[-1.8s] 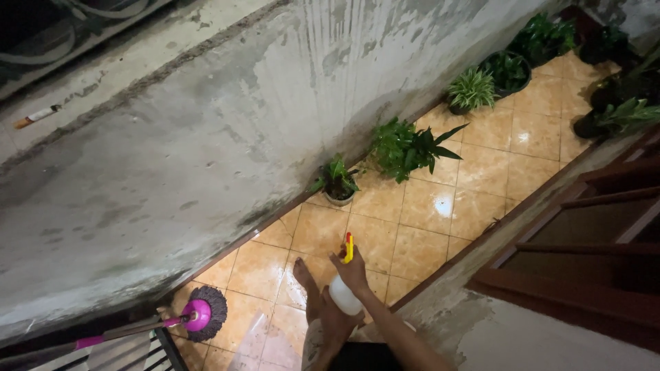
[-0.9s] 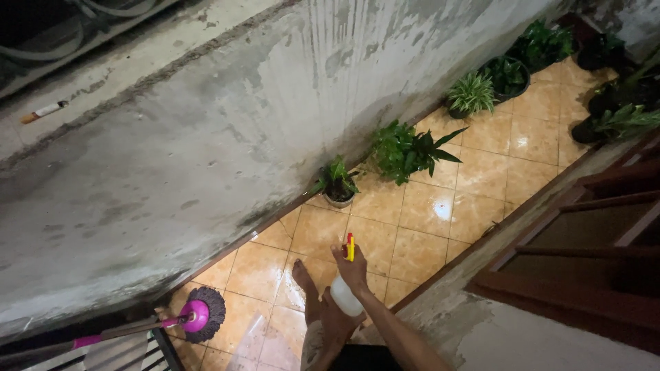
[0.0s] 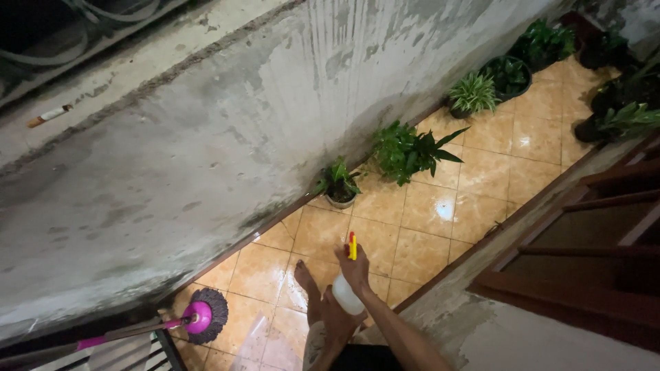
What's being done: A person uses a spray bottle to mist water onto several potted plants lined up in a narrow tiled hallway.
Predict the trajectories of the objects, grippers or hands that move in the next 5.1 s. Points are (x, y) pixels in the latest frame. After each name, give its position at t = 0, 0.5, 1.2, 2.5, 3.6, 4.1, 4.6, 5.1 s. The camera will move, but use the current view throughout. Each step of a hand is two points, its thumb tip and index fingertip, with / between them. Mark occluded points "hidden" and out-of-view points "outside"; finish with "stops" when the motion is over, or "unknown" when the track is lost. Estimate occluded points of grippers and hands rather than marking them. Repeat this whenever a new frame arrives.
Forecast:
white spray bottle with yellow and red nozzle: (346, 285) (348, 286) (347, 284) (351, 285) (353, 287) (351, 285) (336, 282) (328, 284)
left hand: (367, 313)/(332, 286) (366, 310)/(332, 284) (366, 313)/(330, 287) (371, 313)/(335, 286) (370, 316)/(341, 292) (362, 311)/(345, 284) (342, 307)/(334, 281) (330, 306)/(323, 277)
right hand: (338, 245)/(340, 251) (338, 245)/(341, 252) (351, 232)/(343, 241) (344, 242)/(345, 251) (347, 245)/(345, 246) (352, 238)/(349, 252) (344, 233)/(340, 246) (336, 236)/(335, 247)

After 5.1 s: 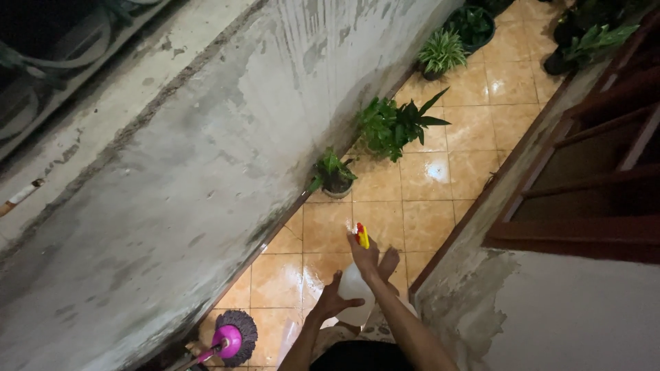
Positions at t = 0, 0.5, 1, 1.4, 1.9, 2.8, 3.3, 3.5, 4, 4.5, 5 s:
white spray bottle with yellow and red nozzle: (356, 280) (356, 279) (355, 281) (357, 283) (357, 284) (343, 292) (341, 297) (344, 296) (349, 297) (364, 293) (372, 290)
left hand: (364, 302)/(347, 274) (365, 302)/(348, 278) (366, 304)/(348, 276) (366, 306)/(356, 279) (366, 308)/(355, 280) (357, 313)/(348, 290) (355, 318)/(346, 296) (356, 317)/(347, 294) (360, 319)/(350, 293) (372, 322)/(345, 282) (381, 317)/(346, 272)
right hand: (351, 232)/(353, 243) (350, 233)/(353, 244) (347, 237)/(350, 243) (348, 238)/(352, 245) (351, 239)/(352, 248) (327, 247)/(333, 261) (326, 252)/(331, 263) (326, 253)/(333, 261) (338, 251)/(342, 264) (366, 250)/(402, 246) (372, 245)/(380, 251)

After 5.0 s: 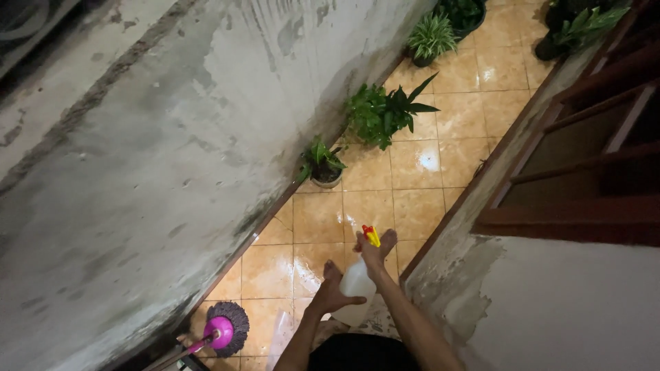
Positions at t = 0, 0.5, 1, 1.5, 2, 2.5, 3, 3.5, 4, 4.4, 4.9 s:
white spray bottle with yellow and red nozzle: (358, 277) (367, 265) (388, 244) (397, 231) (400, 225) (399, 224) (387, 230) (361, 244) (334, 253) (326, 253) (331, 255)
left hand: (366, 303)/(332, 260) (376, 287)/(362, 268) (403, 260)/(385, 248) (413, 243)/(392, 234) (422, 237)/(398, 227) (419, 238)/(395, 228) (406, 242)/(383, 233) (376, 257)/(362, 245) (343, 267)/(336, 256) (335, 270)/(328, 255) (338, 274)/(332, 263)
right hand: (358, 232)/(367, 238) (365, 217)/(396, 219) (375, 202)/(376, 212) (380, 188)/(383, 198) (381, 183)/(386, 193) (376, 184)/(379, 194) (360, 190)/(364, 195) (336, 203)/(343, 209) (316, 210)/(323, 216) (318, 209)/(321, 214) (328, 209)/(326, 219)

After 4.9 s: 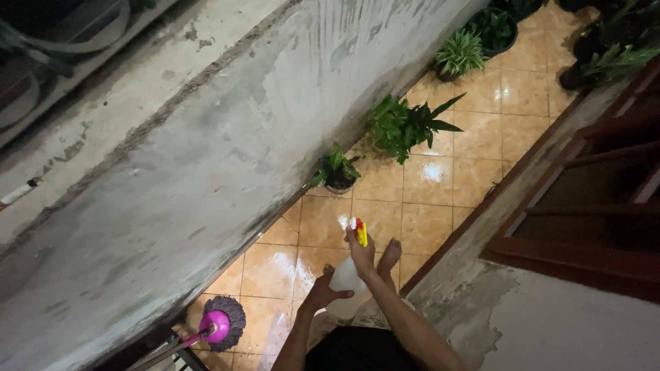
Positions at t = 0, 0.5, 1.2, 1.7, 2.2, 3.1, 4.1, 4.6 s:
white spray bottle with yellow and red nozzle: (349, 274) (353, 281) (344, 291) (343, 296) (341, 298) (352, 291) (363, 293) (363, 292)
left hand: (354, 294)/(346, 280) (359, 299)/(350, 282) (354, 309)/(346, 293) (353, 313)/(347, 299) (350, 314)/(343, 301) (360, 311)/(349, 291) (371, 312)/(359, 293) (370, 313)/(360, 291)
right hand: (350, 228)/(347, 237) (351, 234)/(350, 244) (339, 242)/(341, 251) (334, 246)/(339, 257) (328, 250)/(334, 258) (377, 246)/(359, 238) (362, 242)/(378, 248) (362, 246)/(361, 252)

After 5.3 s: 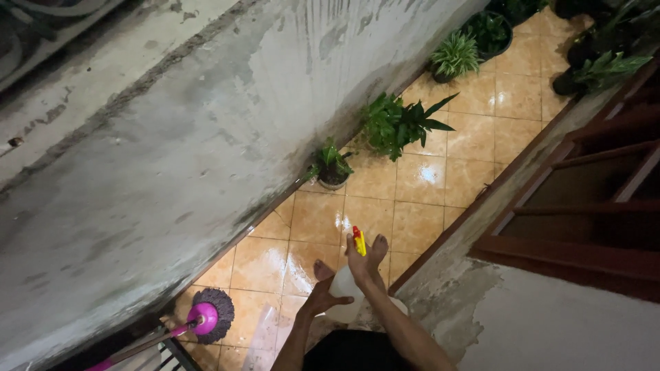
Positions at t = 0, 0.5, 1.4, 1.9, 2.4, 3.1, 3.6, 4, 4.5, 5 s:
white spray bottle with yellow and red nozzle: (348, 280) (345, 279) (334, 260) (337, 266) (350, 267) (347, 274) (346, 274) (348, 277) stops
left hand: (353, 301)/(347, 279) (351, 300)/(344, 279) (339, 276)/(336, 244) (340, 248)/(336, 234) (347, 243)/(344, 222) (343, 228)/(339, 231) (347, 227)/(341, 230) (350, 234)/(342, 235) (355, 238)/(347, 235) (351, 240)/(343, 238)
right hand: (351, 234)/(378, 233) (343, 235)/(352, 244) (332, 252)/(334, 258) (330, 268)/(334, 263) (355, 251)/(351, 255) (363, 260)/(387, 242) (364, 265)/(374, 251) (373, 265)/(377, 247) (361, 265)/(370, 268) (360, 266)/(360, 273)

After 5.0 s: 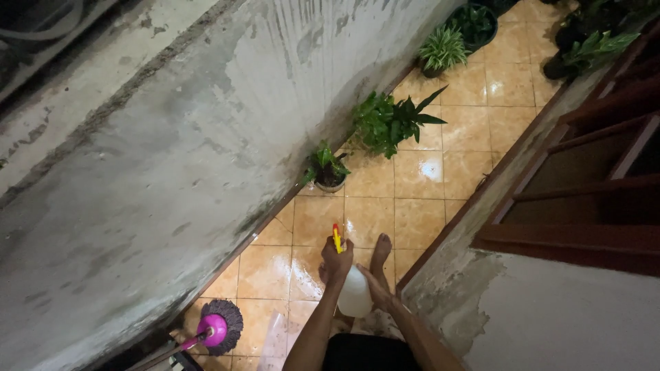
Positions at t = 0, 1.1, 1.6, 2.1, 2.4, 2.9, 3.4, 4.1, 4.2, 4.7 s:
white spray bottle with yellow and red nozzle: (351, 279) (344, 281) (345, 282) (347, 278) (350, 275) (360, 296) (361, 301) (355, 309) stops
left hand: (349, 239)/(342, 239) (340, 239)/(335, 244) (342, 242)/(338, 249) (341, 239)/(340, 244) (342, 233)/(339, 233) (357, 249)/(351, 261) (357, 258)/(353, 262) (346, 266)/(341, 270) (342, 267)/(340, 272) (349, 267)/(343, 270)
right hand: (360, 265)/(360, 272) (351, 265)/(345, 272) (353, 267)/(356, 272) (359, 268)/(355, 277) (344, 292)/(351, 270) (355, 313)/(358, 294) (358, 320)/(363, 298) (353, 328)/(356, 302) stops

